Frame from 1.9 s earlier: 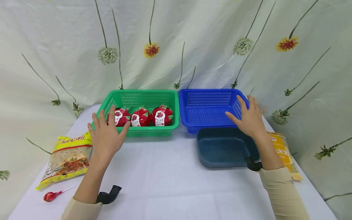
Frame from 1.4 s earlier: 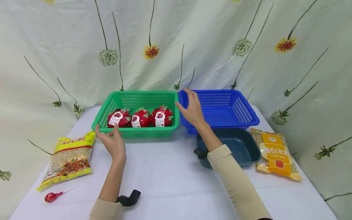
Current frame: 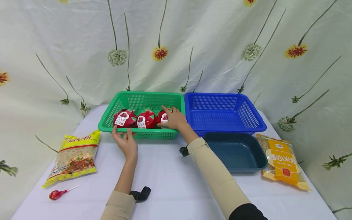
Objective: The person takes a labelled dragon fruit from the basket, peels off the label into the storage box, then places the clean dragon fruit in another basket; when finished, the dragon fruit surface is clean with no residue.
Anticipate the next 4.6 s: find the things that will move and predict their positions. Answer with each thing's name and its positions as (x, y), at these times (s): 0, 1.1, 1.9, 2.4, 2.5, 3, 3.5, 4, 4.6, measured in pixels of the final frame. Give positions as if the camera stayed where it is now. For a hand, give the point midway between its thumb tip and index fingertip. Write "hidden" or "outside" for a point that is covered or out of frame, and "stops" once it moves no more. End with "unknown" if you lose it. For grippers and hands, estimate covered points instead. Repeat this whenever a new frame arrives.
red dragon fruit: (164, 118) (165, 118) (174, 123) (178, 170) (177, 169) (175, 167) (170, 167) (174, 164) (172, 162)
white fruit label sticker: (164, 120) (165, 120) (180, 124) (184, 174) (182, 172) (179, 168) (172, 174) (177, 170) (179, 166)
left hand: (115, 126) (116, 127) (116, 126) (116, 125) (116, 126) (116, 125) (117, 126) (117, 126) (145, 140)
right hand: (153, 115) (152, 113) (162, 116) (163, 170) (162, 169) (160, 162) (165, 165) (171, 161) (174, 158)

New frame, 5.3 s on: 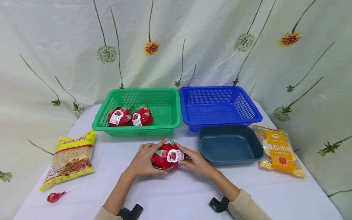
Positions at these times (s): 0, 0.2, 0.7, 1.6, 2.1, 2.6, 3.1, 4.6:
white fruit label sticker: (175, 156) (175, 156) (172, 155) (171, 156) (172, 155) (173, 161) (228, 141) (220, 149)
right hand: (170, 153) (171, 154) (175, 148) (171, 149) (173, 150) (179, 152) (227, 131) (211, 149)

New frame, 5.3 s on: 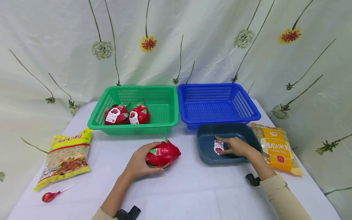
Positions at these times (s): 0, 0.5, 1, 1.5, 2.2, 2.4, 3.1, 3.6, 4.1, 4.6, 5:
red dragon fruit: (163, 155) (163, 154) (163, 154) (164, 153) (199, 92) (208, 85) (230, 101) (229, 108) (227, 110) (229, 109) (233, 106)
left hand: (155, 156) (155, 156) (155, 156) (157, 156) (188, 94) (198, 83) (224, 98) (224, 106) (219, 109) (222, 108) (225, 104)
right hand: (210, 146) (211, 141) (244, 107) (243, 111) stops

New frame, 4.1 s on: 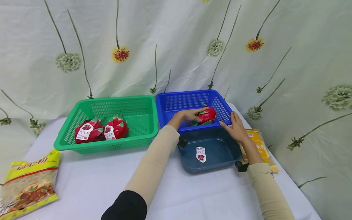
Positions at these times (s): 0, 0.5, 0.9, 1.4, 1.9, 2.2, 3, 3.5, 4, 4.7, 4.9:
left hand: (198, 115) (201, 113) (203, 109) (199, 105) (116, 96) (53, 130) (55, 143) stops

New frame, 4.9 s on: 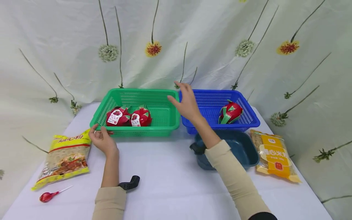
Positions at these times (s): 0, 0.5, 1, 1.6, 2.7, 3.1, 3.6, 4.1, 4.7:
red dragon fruit: (141, 117) (141, 117) (140, 118) (145, 115) (177, 172) (171, 164) (169, 159) (167, 157) (165, 156)
white fruit label sticker: (135, 120) (135, 120) (136, 121) (142, 116) (182, 181) (175, 169) (171, 166) (174, 162) (174, 157)
right hand: (165, 90) (133, 99) (129, 112) (135, 106) (165, 169) (160, 159) (167, 153) (168, 154) (164, 155)

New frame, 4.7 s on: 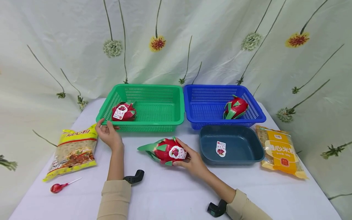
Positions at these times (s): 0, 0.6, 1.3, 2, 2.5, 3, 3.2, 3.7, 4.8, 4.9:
white fruit label sticker: (178, 153) (177, 151) (173, 150) (172, 151) (172, 150) (172, 151) (172, 151) (172, 152) (236, 149) (234, 150)
left hand: (99, 119) (102, 118) (163, 150) stops
right hand: (168, 151) (169, 151) (169, 150) (172, 145) (171, 146) (172, 147) (173, 147) (173, 150) (231, 142) (227, 143)

